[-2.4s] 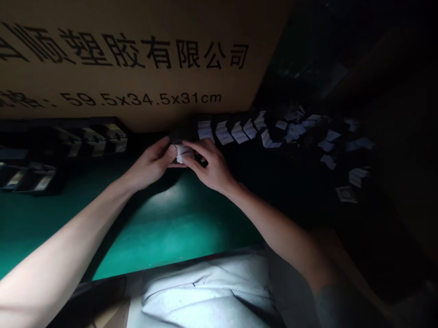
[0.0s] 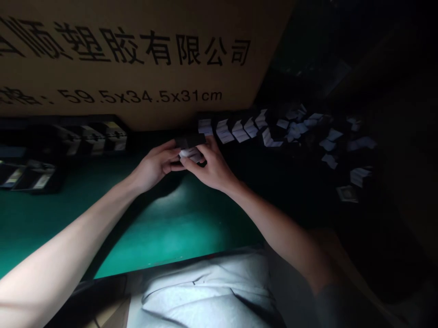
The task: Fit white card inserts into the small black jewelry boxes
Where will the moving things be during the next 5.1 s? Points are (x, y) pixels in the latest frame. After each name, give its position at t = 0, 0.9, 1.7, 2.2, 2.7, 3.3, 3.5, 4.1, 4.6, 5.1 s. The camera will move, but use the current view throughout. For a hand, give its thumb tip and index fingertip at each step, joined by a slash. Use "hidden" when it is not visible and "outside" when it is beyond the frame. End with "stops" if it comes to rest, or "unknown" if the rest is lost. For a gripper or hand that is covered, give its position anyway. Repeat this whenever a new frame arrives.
small black jewelry box: (190, 149) (189, 149) (188, 149) (181, 148) (182, 148) (182, 149) (182, 150) (180, 147) (180, 149) (170, 148)
white card insert: (190, 154) (190, 153) (190, 154) (186, 153) (186, 153) (184, 158) (184, 159) (183, 155) (185, 157) (178, 159)
right hand: (184, 160)/(185, 149) (185, 156)/(184, 150) (182, 159)/(185, 150) (190, 148)/(191, 146) (191, 148)/(190, 144) (191, 153)/(185, 150) (190, 155)/(183, 151) (189, 152)/(187, 148) (189, 149)/(191, 151) (182, 156)/(183, 155)

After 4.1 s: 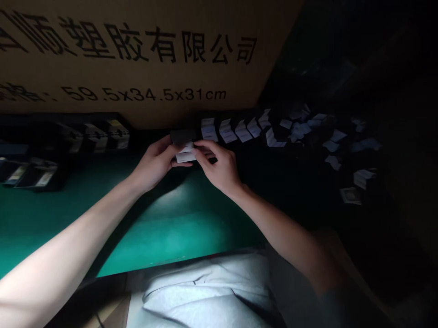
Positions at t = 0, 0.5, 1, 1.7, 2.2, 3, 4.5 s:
small black jewelry box: (183, 146) (183, 148) (173, 147) (163, 147) (174, 144) (185, 146) (188, 149)
white card insert: (185, 154) (188, 156) (180, 158) (176, 158) (180, 151) (189, 154) (189, 157)
left hand: (186, 144)/(188, 143) (188, 148)/(192, 144) (183, 148)/(181, 145) (180, 153)/(182, 151) (185, 143)/(186, 143) (192, 147)/(190, 142) (189, 148)/(187, 149)
right hand: (192, 151)/(190, 147) (192, 148)/(194, 150) (185, 155)/(186, 154) (178, 169)/(184, 158) (186, 156)/(188, 153) (193, 148)/(194, 145) (189, 153)/(188, 146)

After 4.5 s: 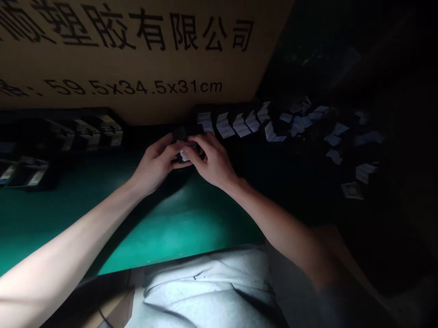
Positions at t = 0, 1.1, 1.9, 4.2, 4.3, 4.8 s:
small black jewelry box: (183, 145) (183, 155) (184, 155) (182, 151) (183, 151) (186, 152)
white card insert: (185, 154) (183, 160) stops
right hand: (185, 149)/(183, 142) (189, 150)/(193, 154) (191, 153)/(187, 155) (188, 155)/(180, 154) stops

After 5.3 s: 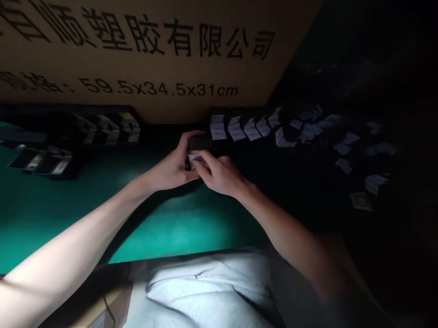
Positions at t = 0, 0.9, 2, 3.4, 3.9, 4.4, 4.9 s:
small black jewelry box: (198, 151) (194, 144) (190, 139) (199, 153) stops
white card insert: (195, 160) (194, 152) (222, 149) (226, 150) hidden hidden hidden
left hand: (206, 175)/(205, 135) (192, 159)/(200, 128) (186, 131)/(189, 127) (199, 143)/(202, 142) (200, 143)/(201, 144) (200, 142)/(198, 145) (200, 143)/(203, 143)
right hand: (195, 163)/(188, 155) (202, 151)/(195, 147) (210, 144)/(210, 143) (199, 153)/(199, 152) (198, 155)/(201, 150) (205, 152)/(201, 156) (198, 157)/(196, 157)

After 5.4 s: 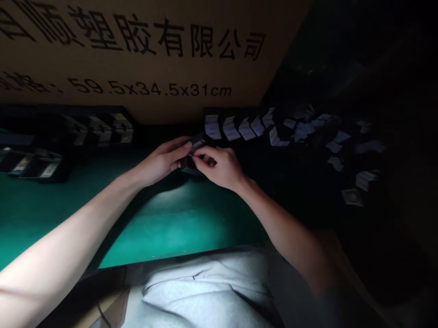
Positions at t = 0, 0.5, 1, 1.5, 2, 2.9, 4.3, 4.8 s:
left hand: (195, 145)/(199, 143) (194, 145)/(199, 142) (194, 147)/(198, 144) (190, 156)/(196, 141) (193, 156)/(190, 148) (196, 159)/(196, 149) (182, 151)/(194, 129) (186, 154)/(194, 135)
right hand: (193, 158)/(193, 161) (192, 158)/(191, 161) (193, 159)/(189, 163) (195, 159)/(194, 169) (198, 153)/(188, 148) (202, 150)/(197, 152) (206, 147)/(193, 130) (204, 150)/(192, 138)

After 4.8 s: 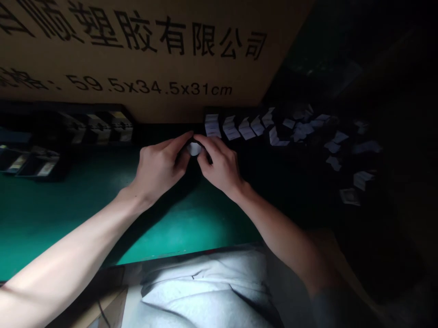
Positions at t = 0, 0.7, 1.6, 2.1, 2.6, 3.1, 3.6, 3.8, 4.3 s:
small black jewelry box: (194, 150) (194, 151) (195, 153) (196, 153) (195, 152) (195, 152) (194, 152) (186, 142) (174, 128)
white card insert: hidden hidden hidden hidden hidden hidden hidden (221, 154) (212, 154)
left hand: (185, 153)/(194, 134) (186, 153)/(198, 130) (185, 151)/(198, 142) (187, 153)/(198, 142) (183, 152)/(196, 137) (184, 154)/(197, 138) (183, 153)/(194, 138) (175, 139)/(181, 124) (161, 126)/(163, 104)
right hand: (204, 149)/(192, 137) (205, 147)/(195, 136) (204, 148)/(194, 141) (204, 148)/(195, 140) (205, 150)/(194, 137) (205, 150)/(194, 138) (202, 150)/(193, 135) (208, 142)/(202, 128) (203, 150)/(200, 152)

